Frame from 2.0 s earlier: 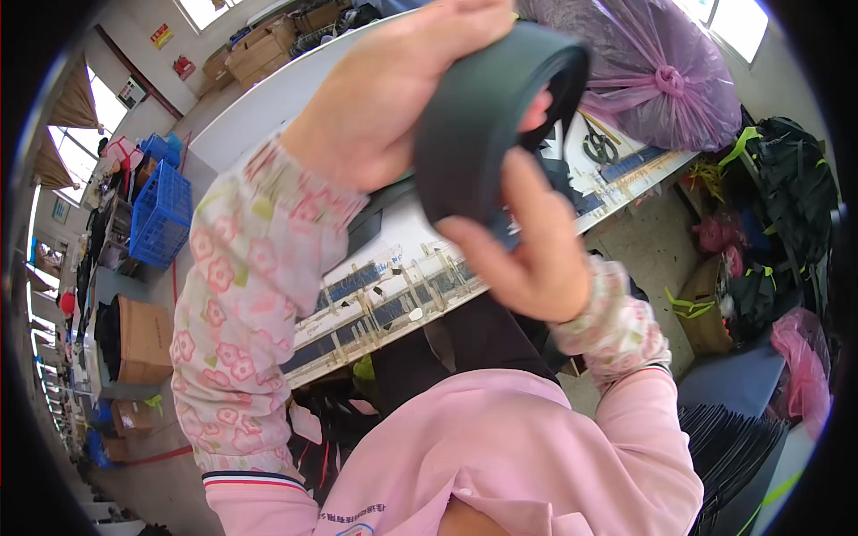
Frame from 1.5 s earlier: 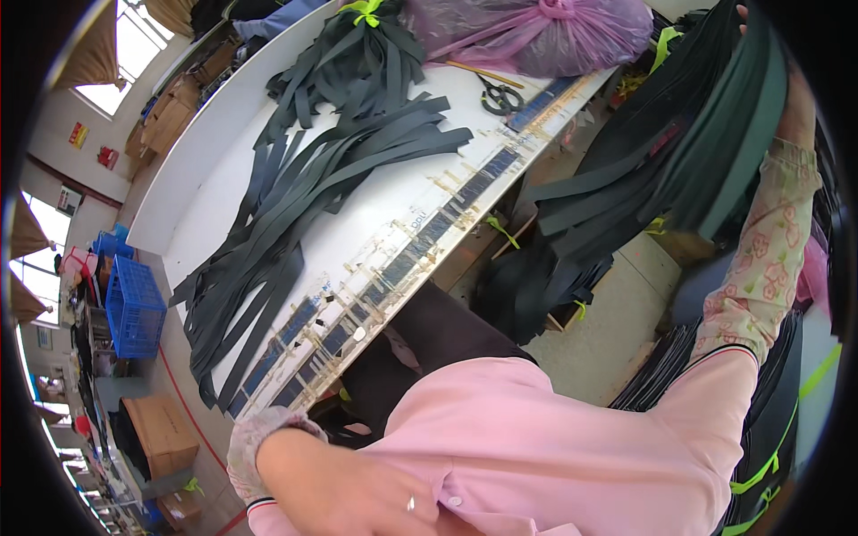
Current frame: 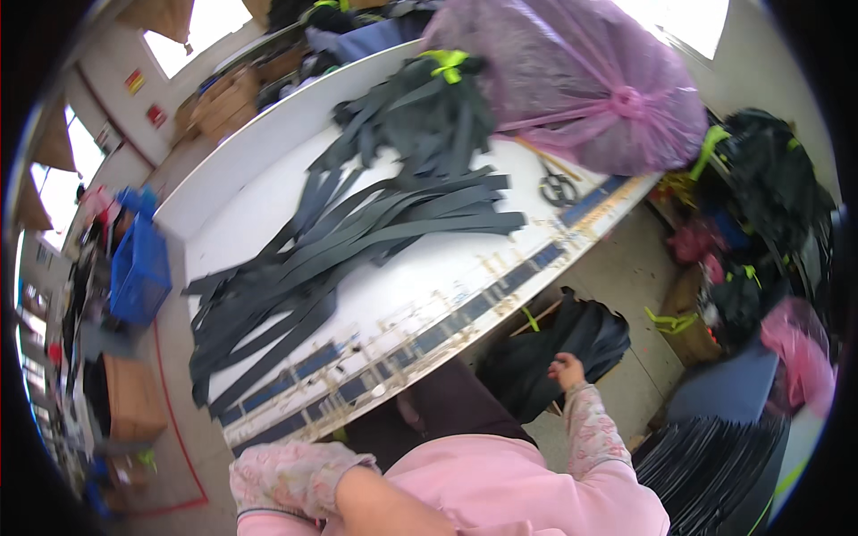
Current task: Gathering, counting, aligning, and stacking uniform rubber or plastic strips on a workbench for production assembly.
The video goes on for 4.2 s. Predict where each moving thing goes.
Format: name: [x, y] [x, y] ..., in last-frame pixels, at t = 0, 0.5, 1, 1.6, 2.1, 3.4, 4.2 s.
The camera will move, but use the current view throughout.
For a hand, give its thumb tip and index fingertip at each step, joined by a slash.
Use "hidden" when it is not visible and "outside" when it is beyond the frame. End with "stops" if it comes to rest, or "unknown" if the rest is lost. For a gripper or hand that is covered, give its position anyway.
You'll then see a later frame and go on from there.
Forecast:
bundle of dark green strips: [342, 244] [342, 244] [315, 282] [312, 282] [311, 278] [316, 36] [300, 201]
left hand: outside outside [328, 329]/[337, 326] [327, 325]/[336, 324] [327, 326]/[336, 325] [240, 217]/[244, 203] [269, 374]/[233, 238]
right hand: [554, 364]/[557, 356] [386, 262]/[379, 250] [341, 277]/[324, 250] [332, 258]/[316, 244] [330, 258]/[314, 242] unknown

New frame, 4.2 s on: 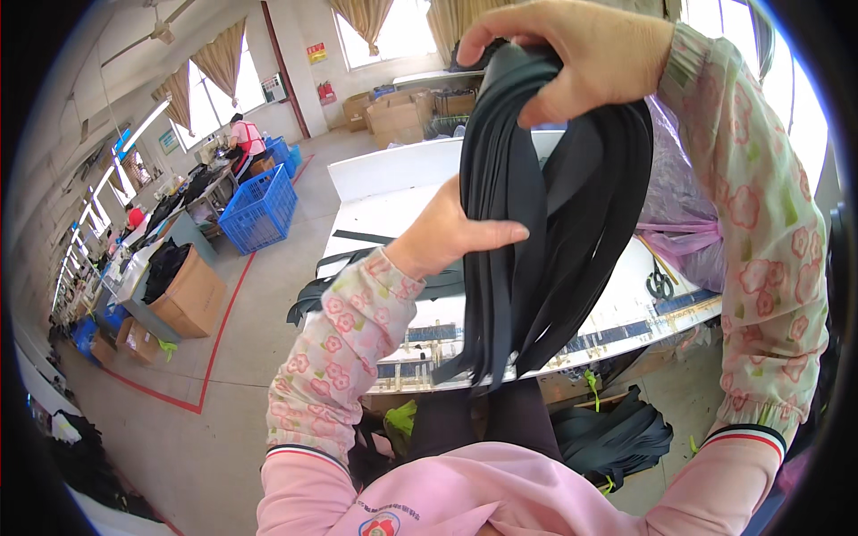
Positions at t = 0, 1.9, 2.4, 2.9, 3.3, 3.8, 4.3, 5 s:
bundle of dark green strips: [536, 188] [535, 306] [584, 317] [501, 359] [436, 436] [363, 423] [350, 420] [330, 395]
left hand: [526, 236]/[523, 177] [566, 333]/[580, 266] [547, 368]/[561, 301] [421, 374]/[423, 326] [376, 432]/[381, 408] [365, 431]/[360, 398] [328, 427]/[362, 391] [339, 388]/[338, 374]
right hand: [535, 112]/[476, 61] [575, 178]/[528, 107] unknown

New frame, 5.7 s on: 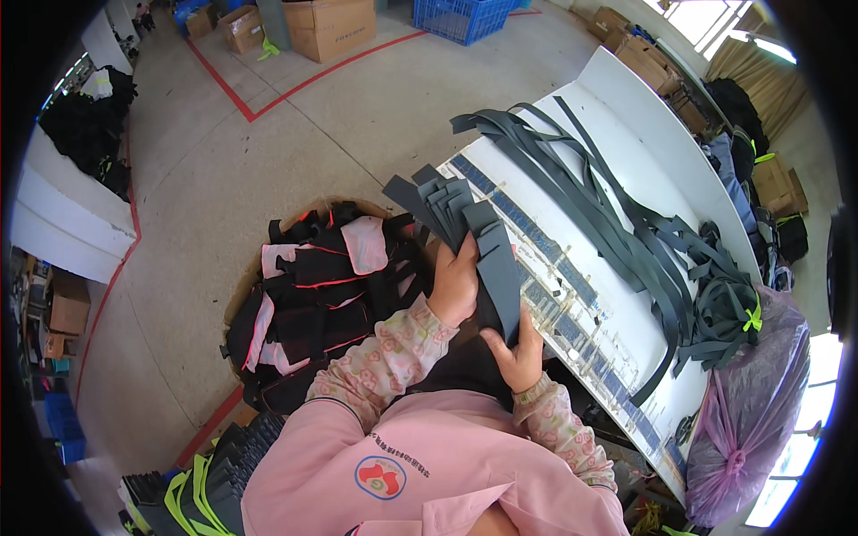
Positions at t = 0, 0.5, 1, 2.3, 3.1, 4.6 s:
bundle of dark green strips: [493, 268] [497, 271] [497, 259] [508, 215] [618, 256] [672, 377]
left hand: [475, 229]/[491, 220] [456, 205]/[488, 191] [419, 162]/[461, 142] [540, 240]/[546, 188] [639, 332]/[659, 263] [651, 427]/[688, 371]
right hand: [480, 334]/[513, 297] [487, 334]/[504, 301] [490, 338]/[501, 309] [466, 295]/[514, 248] [537, 359]/[574, 298] [710, 389]/[744, 379]

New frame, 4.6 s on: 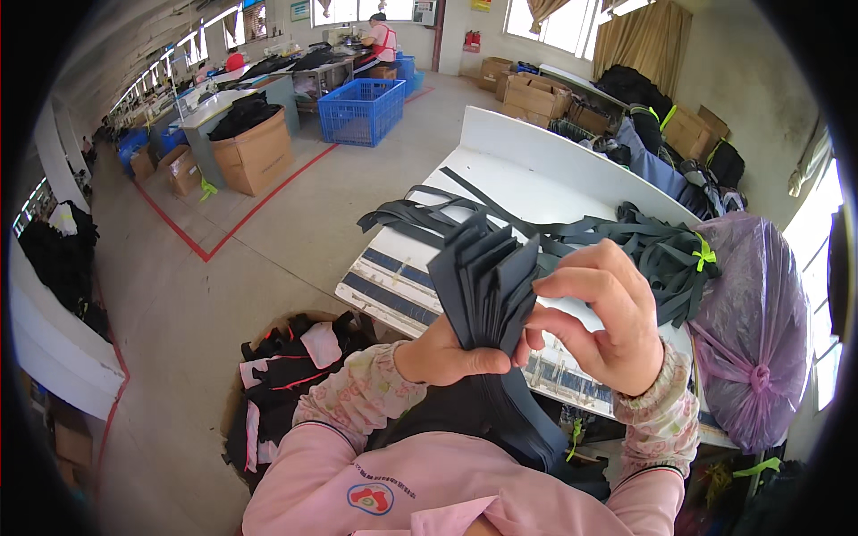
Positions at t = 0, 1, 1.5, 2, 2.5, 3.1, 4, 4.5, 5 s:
bundle of dark green strips: [491, 322] [479, 316] [474, 315] [473, 315] [473, 313] [472, 316] [475, 321] [475, 317] [466, 318]
left hand: [505, 369]/[534, 318] [514, 361]/[539, 317] [511, 360]/[539, 317] [508, 358]/[535, 317] [508, 358]/[536, 315] [506, 364]/[537, 319] [501, 373]/[523, 353] [489, 333]/[532, 324] [475, 329]/[521, 316]
right hand: [541, 317]/[549, 288] [524, 302]/[516, 269] [515, 297]/[500, 254] [511, 303]/[501, 255] [514, 304]/[500, 255] [509, 321]/[490, 267] [519, 331]/[494, 283] [517, 310]/[508, 262] [503, 324]/[466, 267]

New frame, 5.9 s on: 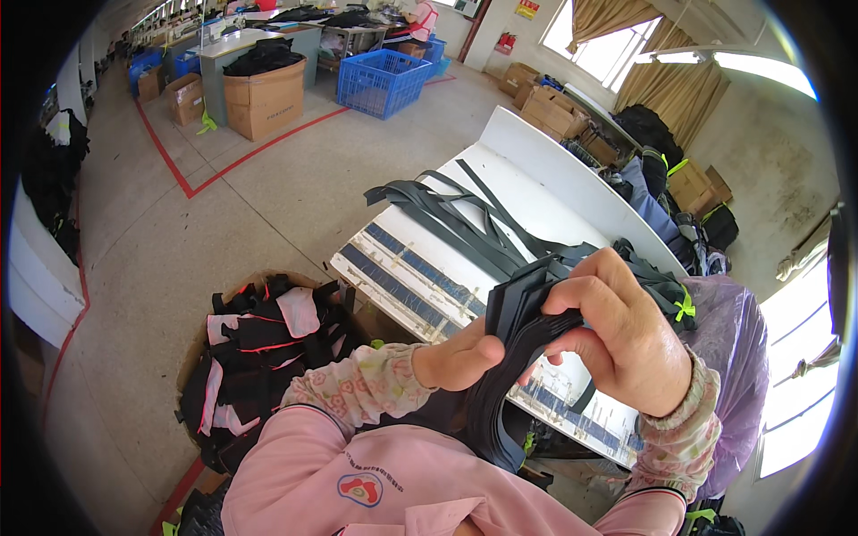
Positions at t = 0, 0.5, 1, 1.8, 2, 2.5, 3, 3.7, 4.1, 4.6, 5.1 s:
bundle of dark green strips: [516, 351] [518, 351] [518, 352] [519, 352] [515, 351] [517, 352] [517, 356] [522, 356] [526, 358] [536, 366] [541, 371]
left hand: [498, 342]/[557, 340] [514, 338]/[560, 335] [507, 335]/[558, 333] [504, 328]/[557, 332] [488, 311]/[556, 334] [506, 333]/[558, 318] [504, 330]/[556, 323] [503, 323]/[565, 317] [510, 328]/[567, 325] [522, 342]/[582, 323] [547, 417]/[575, 386]
right hand: [556, 351]/[561, 302] [558, 349]/[555, 283] [560, 350]/[562, 297] [554, 356]/[544, 298] [556, 355]/[541, 298] [552, 358]/[537, 298] [552, 370]/[553, 310] [564, 363]/[563, 299] [561, 372]/[551, 299] [572, 376]/[562, 311] [576, 386]/[554, 314]

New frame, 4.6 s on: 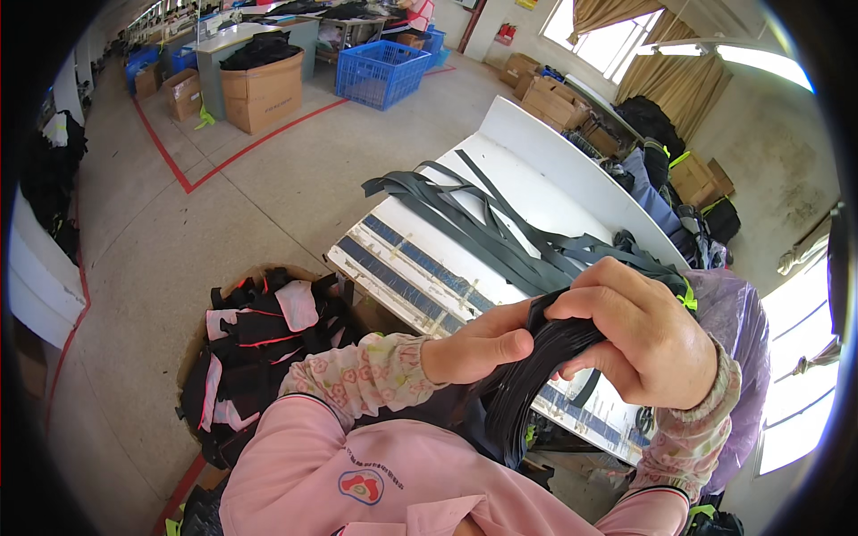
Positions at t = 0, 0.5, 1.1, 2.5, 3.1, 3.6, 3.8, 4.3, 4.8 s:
left hand: [520, 341]/[583, 319] [545, 417]/[574, 384] [550, 401]/[581, 356] [547, 410]/[568, 372] [542, 419]/[561, 384] [551, 421]/[574, 377] [556, 422]/[584, 377] [546, 412]/[571, 368] [542, 416]/[578, 366]
right hand: [571, 376]/[561, 308] [576, 386]/[552, 311] [573, 399]/[540, 267] [581, 379]/[566, 325] [577, 384]/[560, 337] [586, 381]/[570, 333] [581, 385]/[549, 323] [572, 388]/[524, 313] [572, 393]/[534, 308]

